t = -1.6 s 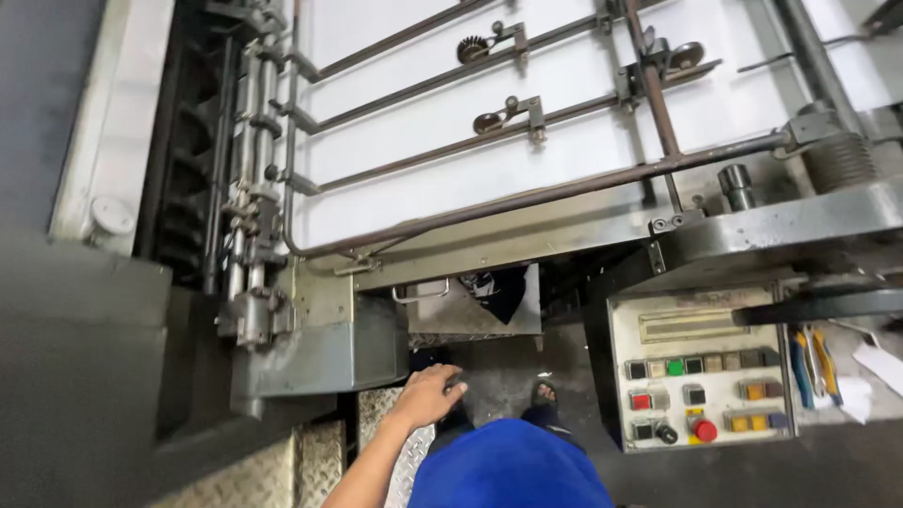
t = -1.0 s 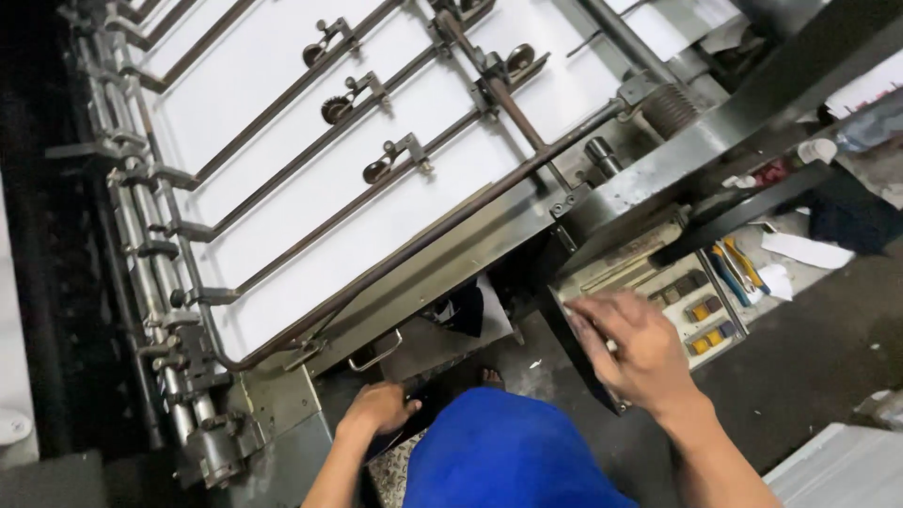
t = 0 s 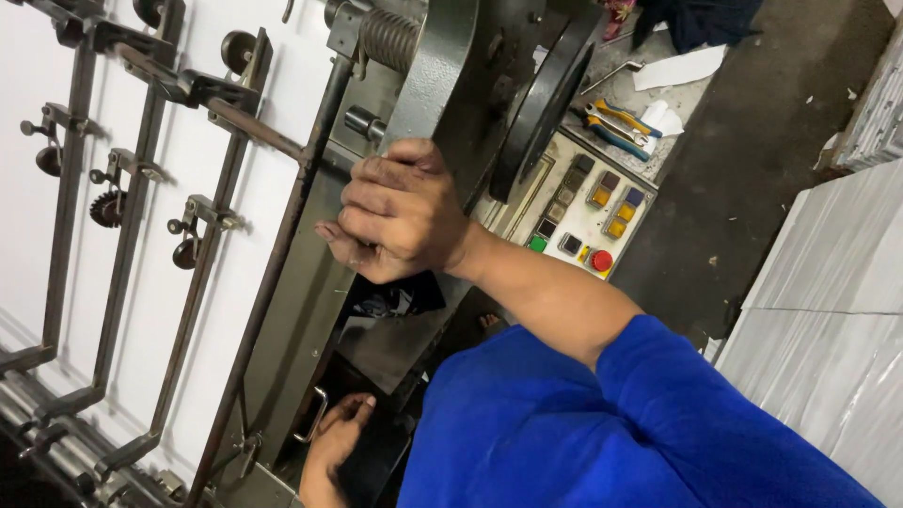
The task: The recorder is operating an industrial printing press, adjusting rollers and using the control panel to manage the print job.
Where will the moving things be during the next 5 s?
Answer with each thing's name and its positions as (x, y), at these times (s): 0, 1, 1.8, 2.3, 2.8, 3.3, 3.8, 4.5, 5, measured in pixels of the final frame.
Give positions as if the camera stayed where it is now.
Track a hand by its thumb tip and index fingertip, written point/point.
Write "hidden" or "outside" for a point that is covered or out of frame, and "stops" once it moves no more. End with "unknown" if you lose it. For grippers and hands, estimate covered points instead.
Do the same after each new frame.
left hand: (370, 402)/(370, 401) (368, 408)/(363, 403) (405, 409)/(398, 405) (406, 412)/(396, 400) (384, 413)/(379, 409) (379, 416)/(374, 402) (373, 416)/(368, 400) stops
right hand: (328, 223)/(361, 230) (299, 209)/(342, 213) unknown

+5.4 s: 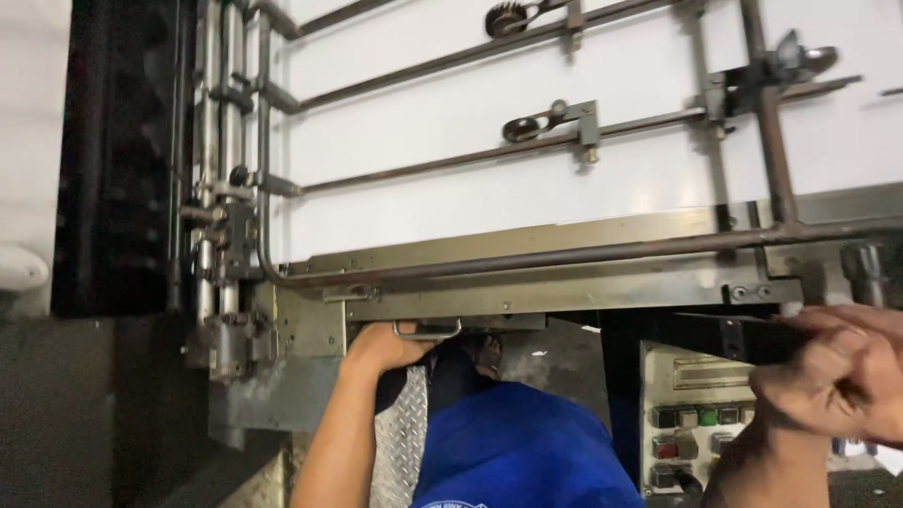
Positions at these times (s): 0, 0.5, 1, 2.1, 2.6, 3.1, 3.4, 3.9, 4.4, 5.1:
left hand: (440, 338)/(441, 311) (424, 364)/(412, 345) (434, 354)/(420, 334) (415, 298)/(413, 292) (411, 283)/(404, 268) (429, 345)/(416, 313) (438, 338)/(431, 315) (448, 322)/(446, 304) (448, 318)/(445, 298) (447, 316)/(446, 293)
right hand: (844, 332)/(807, 316) (738, 246)/(741, 262) (746, 238)/(749, 256) (802, 256)/(805, 288) (829, 253)/(821, 291) (744, 252)/(749, 284) (773, 262)/(761, 275) (838, 301)/(807, 313) (822, 293)/(803, 291) (840, 300)/(798, 301)

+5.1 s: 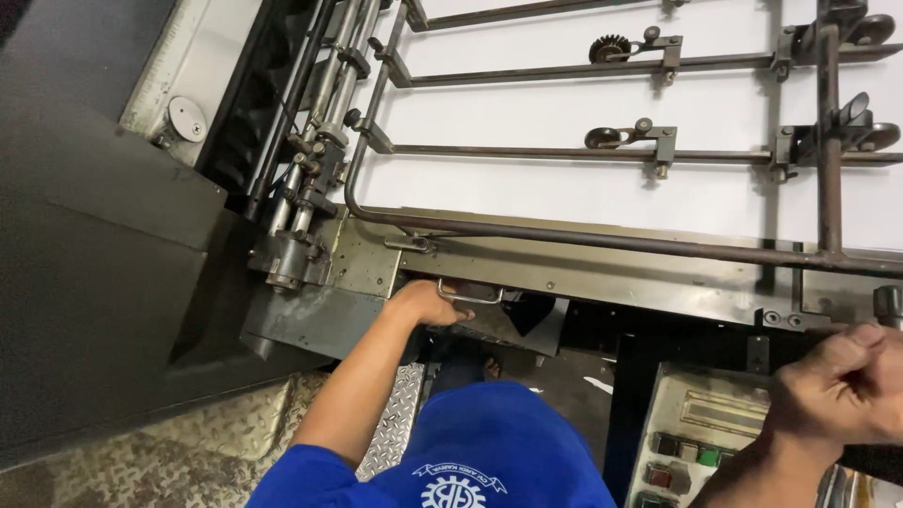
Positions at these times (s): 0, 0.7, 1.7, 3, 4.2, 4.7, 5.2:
left hand: (470, 318)/(470, 297) (469, 318)/(469, 298) (463, 320)/(461, 301) (461, 337)/(453, 313) (462, 346)/(456, 333) (462, 341)/(455, 318) (468, 344)/(460, 327)
right hand: (870, 354)/(827, 352) (868, 346)/(827, 353) (861, 295)/(848, 313) (820, 264)/(811, 288) (814, 265)/(806, 287) (829, 272)/(813, 291) (820, 286)/(808, 300)

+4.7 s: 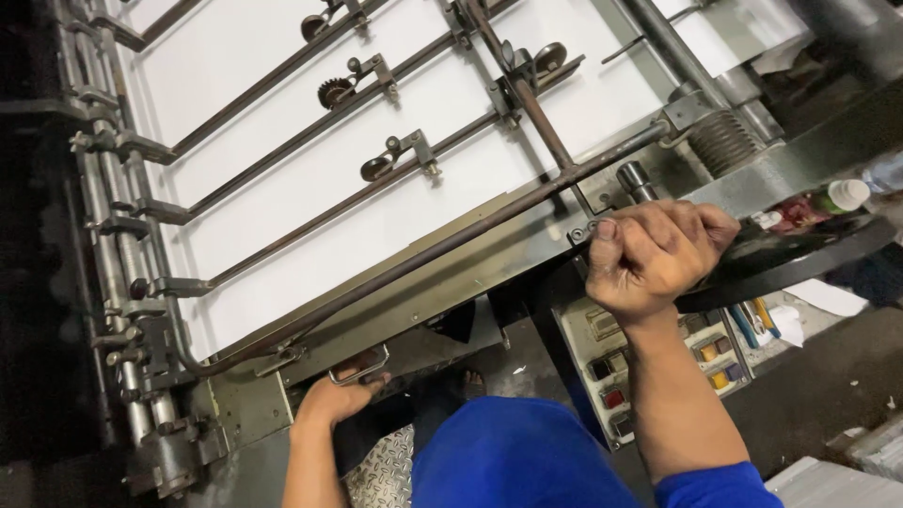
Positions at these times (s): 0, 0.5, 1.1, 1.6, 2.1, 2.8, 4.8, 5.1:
left hand: (384, 379)/(373, 359) (392, 379)/(383, 365) (390, 370)/(379, 353) (391, 345)/(382, 322) (392, 340)/(384, 323) (392, 337)/(386, 321) (400, 329)/(383, 315) (386, 361)/(377, 341)
right hand: (605, 216)/(608, 234) (616, 225)/(617, 239) (625, 221)/(625, 239) (665, 235)/(661, 245) (713, 250)/(695, 251) (698, 239)/(672, 253) (581, 204)/(585, 216) (628, 207)/(630, 220)

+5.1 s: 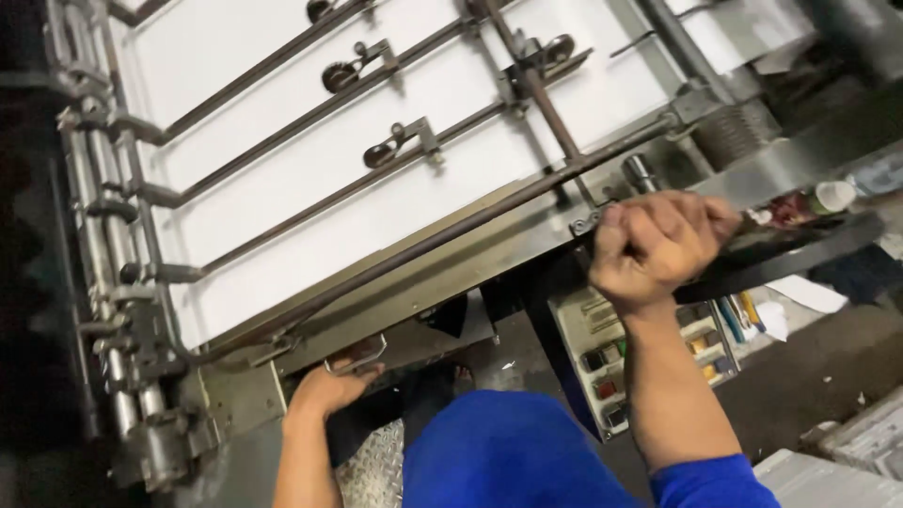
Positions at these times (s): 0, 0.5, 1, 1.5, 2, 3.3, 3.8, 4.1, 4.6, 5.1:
left hand: (381, 370)/(372, 350) (389, 388)/(378, 368) (384, 385)/(367, 363) (383, 386)/(367, 366) (379, 388)/(365, 384) (394, 399)/(387, 379) (397, 396)/(388, 382) (393, 395)/(383, 377) (387, 392)/(383, 382) (386, 386)/(378, 370)
right hand: (617, 207)/(619, 219) (608, 202)/(615, 223) (615, 207)/(626, 231) (616, 210)/(624, 231) (624, 213)/(634, 235) (602, 223)/(609, 241) (595, 218)/(602, 231) (595, 222)/(601, 236) (601, 217)/(603, 231) (613, 227)/(616, 242)

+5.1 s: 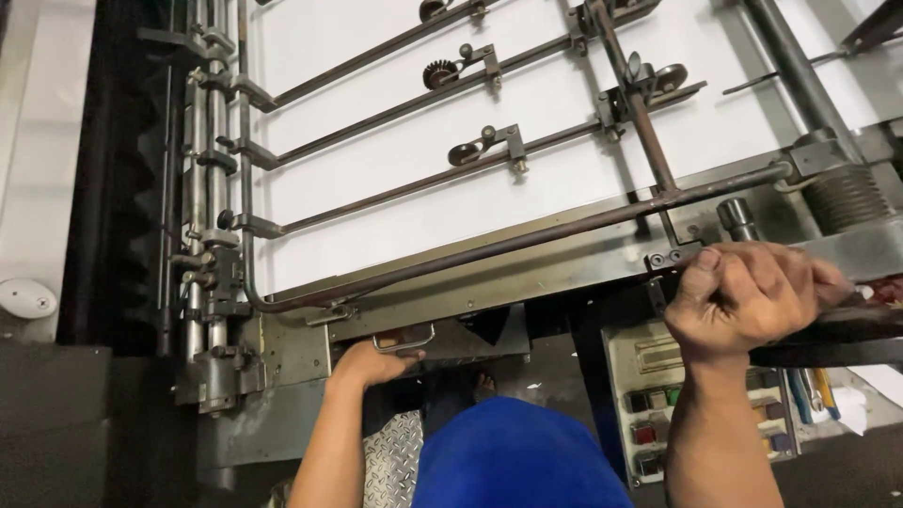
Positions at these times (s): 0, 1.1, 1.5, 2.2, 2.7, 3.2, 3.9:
left hand: (420, 357)/(414, 340) (423, 325)/(424, 309) (425, 324)/(423, 306) (428, 321)/(428, 303) (431, 323)/(424, 313) (429, 325)/(423, 313) (425, 324)/(422, 304)
right hand: (711, 256)/(707, 272) (763, 281)/(741, 279) (772, 284)/(747, 291) (772, 282)/(749, 284) unknown

